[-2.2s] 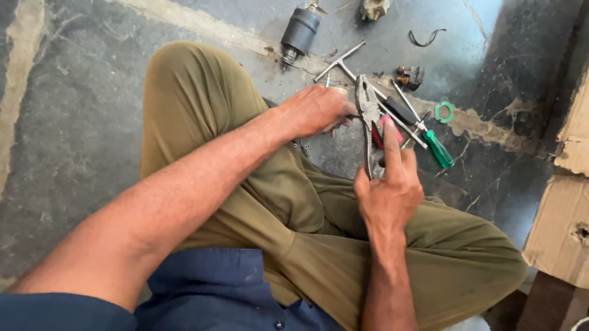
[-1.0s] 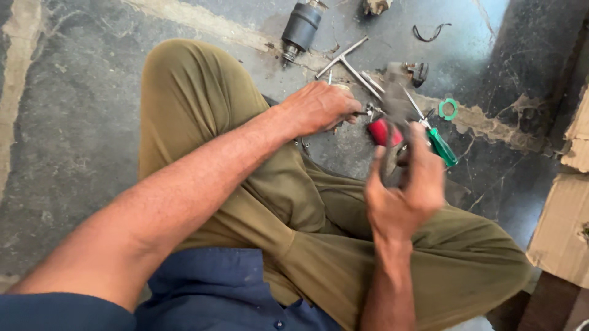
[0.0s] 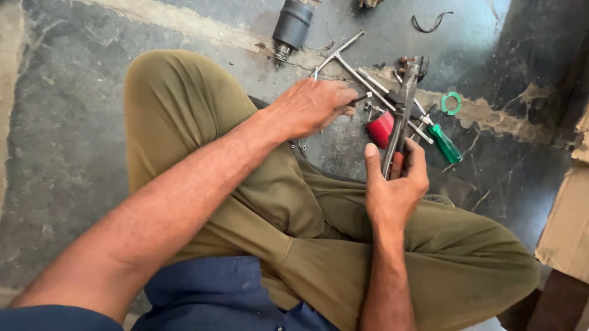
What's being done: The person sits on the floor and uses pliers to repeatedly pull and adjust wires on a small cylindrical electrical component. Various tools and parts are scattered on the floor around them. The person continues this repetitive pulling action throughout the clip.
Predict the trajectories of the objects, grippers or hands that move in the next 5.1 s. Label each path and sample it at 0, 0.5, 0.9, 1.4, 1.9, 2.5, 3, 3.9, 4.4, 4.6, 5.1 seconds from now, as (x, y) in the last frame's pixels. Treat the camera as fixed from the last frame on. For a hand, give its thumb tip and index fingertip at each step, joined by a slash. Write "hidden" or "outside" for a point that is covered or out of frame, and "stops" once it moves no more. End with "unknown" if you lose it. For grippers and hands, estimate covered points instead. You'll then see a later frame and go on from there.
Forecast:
red-handled pliers: (403, 115) (409, 116) (397, 117) (464, 156) (398, 117) (391, 122) (438, 149) (346, 138) (348, 128) stops
long metal nail punch: (358, 99) (354, 97) (354, 109) (354, 109) (352, 86) (351, 108) (348, 107) (370, 97) (417, 116) (425, 128) (394, 136)
left hand: (350, 113)/(348, 102) (348, 112)/(347, 101) (345, 118)/(344, 110) (343, 116)/(342, 111) (346, 105)/(348, 90) (344, 117)/(342, 110) (341, 116)/(345, 108) (364, 125)/(351, 112) (320, 107)/(337, 101) (313, 124)/(331, 94) (312, 129)/(329, 100)
right hand: (371, 146)/(397, 141) (377, 143)/(402, 139) (373, 149)/(404, 136) (396, 156)/(441, 145) (372, 146)/(399, 139) (365, 152)/(397, 142) (391, 161)/(425, 159) (330, 146)/(361, 120) (405, 128)/(392, 123) (423, 129)/(411, 121) (386, 125)/(381, 121)

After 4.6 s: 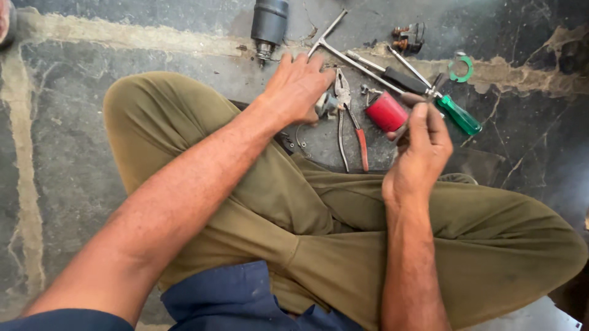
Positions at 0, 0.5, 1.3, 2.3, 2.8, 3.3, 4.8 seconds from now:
red-handled pliers: (346, 113) (346, 113) (346, 113) (346, 113) (346, 113) (360, 109) (424, 118)
long metal nail punch: (425, 103) (390, 118) (367, 107) (349, 107) (355, 105) (354, 103) (354, 97)
silver cylindrical solenoid: (325, 104) (326, 111) (334, 114) (335, 114) (335, 115) (334, 116) (335, 111)
left hand: (311, 117)/(324, 82) (310, 123)/(322, 89) (319, 103)/(333, 93) (328, 102)/(330, 99) (335, 104)/(339, 100) (331, 105)/(342, 101) (336, 102)/(340, 97)
right hand: (424, 105)/(409, 98) (379, 108)/(375, 104) (365, 103)/(372, 103) (341, 102)/(348, 101) (341, 134)/(364, 106) (352, 128)/(373, 124) (385, 141)/(410, 139)

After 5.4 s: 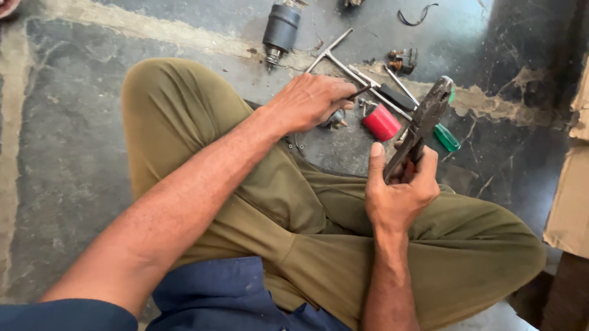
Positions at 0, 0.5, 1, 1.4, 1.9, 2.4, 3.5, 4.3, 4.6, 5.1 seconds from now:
red-handled pliers: (419, 129) (412, 127) (376, 122) (500, 216) (410, 126) (421, 141) (374, 116) stops
long metal nail punch: (355, 94) (358, 104) (354, 107) (356, 106) (353, 105) (354, 105) (344, 129) (361, 102) (371, 123) (419, 131)
silver cylindrical solenoid: (333, 119) (335, 118) (334, 120) (334, 118) (335, 118) (336, 118) (328, 117) (344, 94) (350, 106) (337, 71)
left hand: (350, 106)/(347, 95) (342, 108)/(346, 103) (338, 106)/(346, 104) (337, 108)/(343, 105) (336, 110)/(344, 104) (337, 109)/(345, 102) (312, 133)/(322, 102) (332, 96)/(338, 73) (349, 122)/(348, 90) (338, 89)/(333, 54)
right hand: (378, 145)/(401, 147) (373, 143)/(397, 149) (354, 148)/(380, 148) (431, 166)/(456, 164) (375, 143)/(400, 150) (370, 149)/(404, 148) (341, 134)/(348, 124) (356, 136)/(364, 125) (365, 131)/(374, 123) (423, 140)/(425, 135)

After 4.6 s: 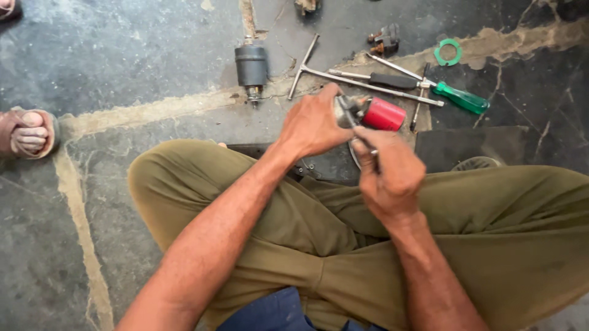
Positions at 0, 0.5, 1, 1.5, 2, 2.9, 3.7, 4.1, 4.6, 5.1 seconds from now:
red-handled pliers: (354, 152) (354, 152) (354, 152) (354, 152) (354, 152) (350, 135) (383, 134) (368, 121) (368, 133) (433, 124)
long metal nail punch: (359, 131) (411, 126) (389, 127) (369, 127) (357, 124) (354, 111) (355, 112) (356, 108) (349, 111) (341, 103)
silver cylindrical solenoid: (343, 110) (316, 83) (333, 112) (331, 129) (332, 128) (336, 137) (334, 139) (335, 135) (334, 135) (331, 133)
left hand: (349, 127)/(336, 95) (324, 100)/(306, 68) (327, 131)/(322, 94) (314, 136)/(334, 112) (316, 129)/(332, 111) (346, 122)/(342, 111) (346, 121)/(344, 113) (345, 119)/(347, 107) (340, 119)/(341, 111) (337, 116)/(333, 110)
right hand: (356, 141)/(361, 132) (418, 134)/(420, 127) (395, 128)/(396, 122) (361, 123)/(365, 119) (351, 119)/(352, 123) (342, 167)/(367, 137) (383, 137)/(379, 116) (368, 170)/(388, 120) (369, 174)/(389, 120) (402, 164)/(445, 125)

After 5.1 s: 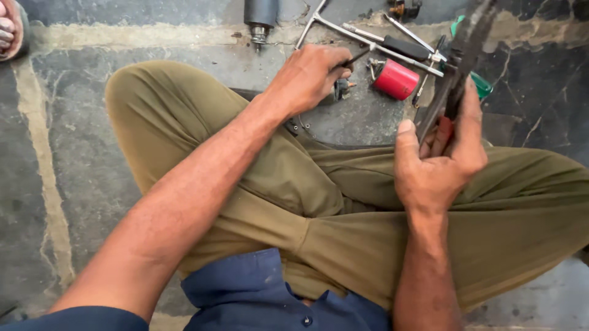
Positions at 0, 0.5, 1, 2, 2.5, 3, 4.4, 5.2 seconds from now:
red-handled pliers: (460, 74) (444, 72) (389, 77) (380, 84) (385, 79) (375, 80) (362, 84) (362, 84)
long metal nail punch: (354, 58) (355, 64) (355, 70) (348, 70) (345, 68) (343, 61) (367, 84) (416, 82)
silver cylindrical solenoid: (338, 89) (342, 90) (343, 93) (340, 93) (339, 92) (338, 84) (337, 61) (339, 48)
left hand: (347, 71)/(344, 64) (349, 79)/(349, 71) (348, 82)/(350, 73) (342, 84)/(348, 74) (344, 85)/(342, 78) (335, 99)/(341, 60) (344, 90)/(340, 52) (351, 76)/(343, 34)
right hand: (410, 123)/(464, 84) (411, 122)/(472, 76) (381, 126)/(426, 70) (376, 132)/(425, 73) (379, 128)/(427, 71) (366, 118)/(401, 84) (373, 99)/(374, 92) (417, 89)/(420, 83)

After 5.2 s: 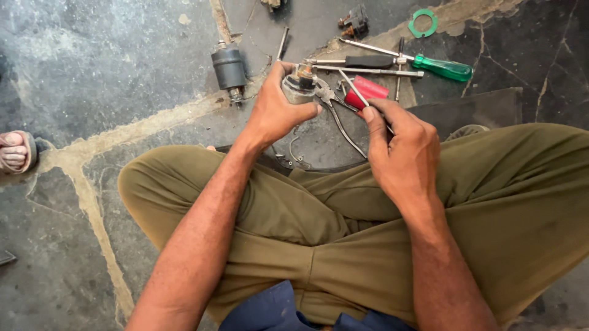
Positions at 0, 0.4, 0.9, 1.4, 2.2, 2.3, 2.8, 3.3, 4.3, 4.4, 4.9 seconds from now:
long metal nail punch: (365, 102) (360, 112) (334, 122) (351, 125) (324, 111) (326, 114) (318, 118) (322, 117) (317, 119) stops
silver cylindrical solenoid: (299, 87) (300, 87) (305, 95) (311, 123) (321, 119) (320, 124) (323, 122) (324, 124) (322, 125) (322, 125) hidden
left hand: (317, 108)/(300, 74) (317, 109)/(299, 73) (317, 116)/(304, 82) (303, 131)/(308, 106) (308, 101)/(314, 93) (310, 97)/(313, 91) (316, 95)/(319, 92) (317, 94)/(323, 89) (315, 95)/(319, 91) (315, 96)/(318, 92) (324, 110)/(317, 114)
right hand: (368, 108)/(371, 101) (360, 118)/(362, 103) (339, 131)/(337, 119) (341, 121)/(345, 120) (321, 111)/(322, 104) (326, 117)/(328, 109) (319, 120)/(317, 112) (327, 118)/(327, 110) (321, 122)/(318, 116) (322, 120)/(321, 115) (319, 125)/(318, 110)

